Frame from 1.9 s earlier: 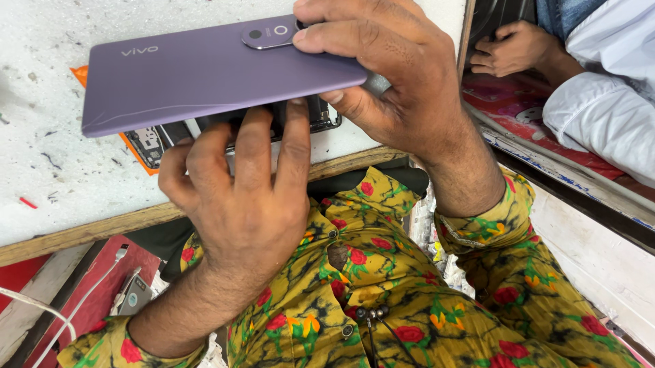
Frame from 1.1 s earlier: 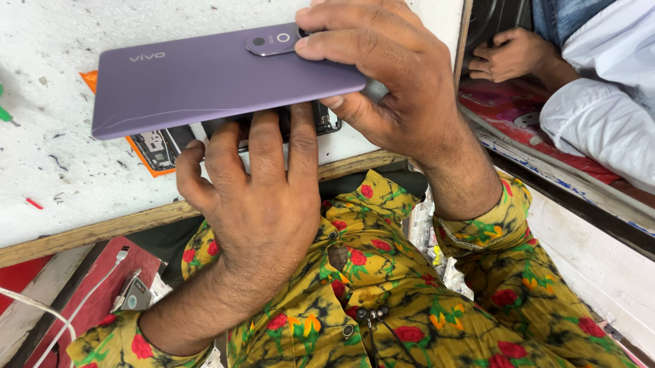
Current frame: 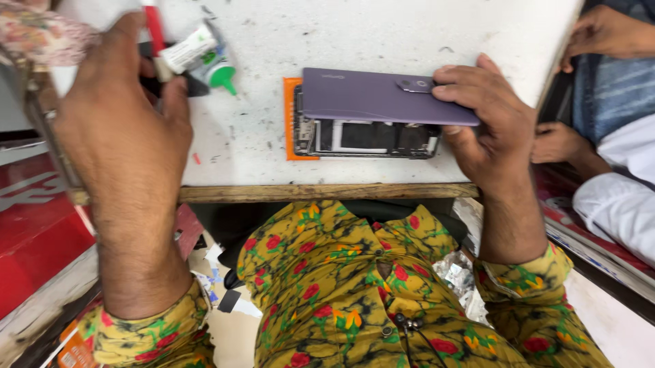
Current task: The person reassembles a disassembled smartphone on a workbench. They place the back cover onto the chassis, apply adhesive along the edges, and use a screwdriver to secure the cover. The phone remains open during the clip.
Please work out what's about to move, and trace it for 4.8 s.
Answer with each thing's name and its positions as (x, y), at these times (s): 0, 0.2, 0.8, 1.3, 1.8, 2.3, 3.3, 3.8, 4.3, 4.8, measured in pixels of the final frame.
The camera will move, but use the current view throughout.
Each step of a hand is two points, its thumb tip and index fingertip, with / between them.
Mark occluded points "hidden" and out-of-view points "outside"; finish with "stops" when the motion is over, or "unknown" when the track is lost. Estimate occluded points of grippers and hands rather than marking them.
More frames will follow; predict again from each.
purple phone back cover: (387, 97) (381, 107) (380, 98) (387, 100) (390, 100) (398, 109) (389, 110) (386, 113) (393, 100) (397, 100)
red-handled screwdriver: (159, 51) (107, 62) (371, 12) (351, 11) (266, 110) (405, 21) (391, 3) (244, 34) (180, 127) (159, 144)
left hand: (164, 91)/(127, 42) (149, 92)/(132, 62) (358, 19)/(355, 16) (339, 42)/outside (262, 102)/(245, 86) (395, 46)/outside (387, 29)/outside (260, 56)/(235, 14) (198, 126)/(181, 110) (185, 143)/(154, 123)
right hand: (431, 112)/(438, 92) (432, 122)/(436, 97) (428, 123)/(433, 93) (431, 121)/(435, 93) (439, 126)/(441, 97) (442, 131)/(446, 99) (433, 133)/(438, 104) (428, 129)/(433, 104) (449, 119)/(454, 99) (457, 129)/(456, 98)

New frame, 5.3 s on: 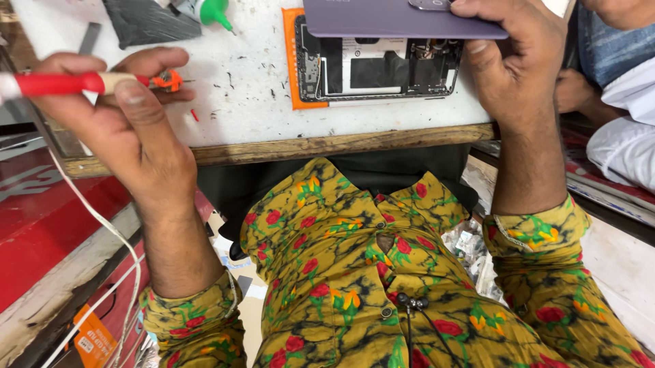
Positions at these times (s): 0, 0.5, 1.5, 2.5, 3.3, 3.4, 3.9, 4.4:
purple phone back cover: (402, 16) (402, 10) (398, 12) (408, 1) (409, 2) outside (409, 3) (410, 6)
red-handled screwdriver: (99, 83) (135, 87) (131, 88) outside outside outside outside outside
left hand: (131, 93)/(67, 67) (156, 108)/(62, 90) (169, 106)/(40, 93) outside outside outside outside outside
right hand: (467, 39)/(464, 6) (476, 42)/(465, 6) (469, 40)/(461, 6) (475, 15)/outside (472, 20)/outside stops

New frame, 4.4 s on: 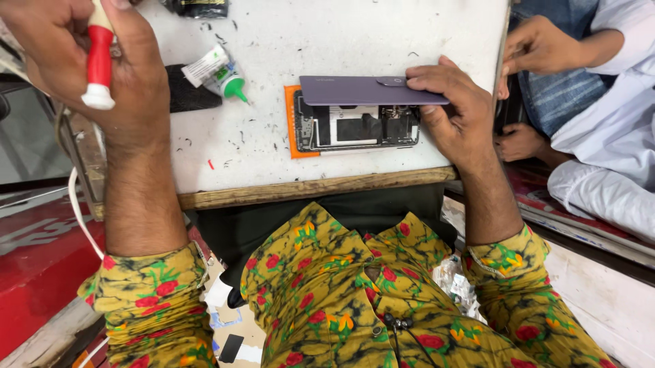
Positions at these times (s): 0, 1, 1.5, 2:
red-handled screwdriver: (100, 33) (153, 187) (170, 161) (182, 156)
left hand: outside/(85, 12) (175, 155)/(143, 167) (199, 157)/(99, 163) (204, 151)/(121, 165)

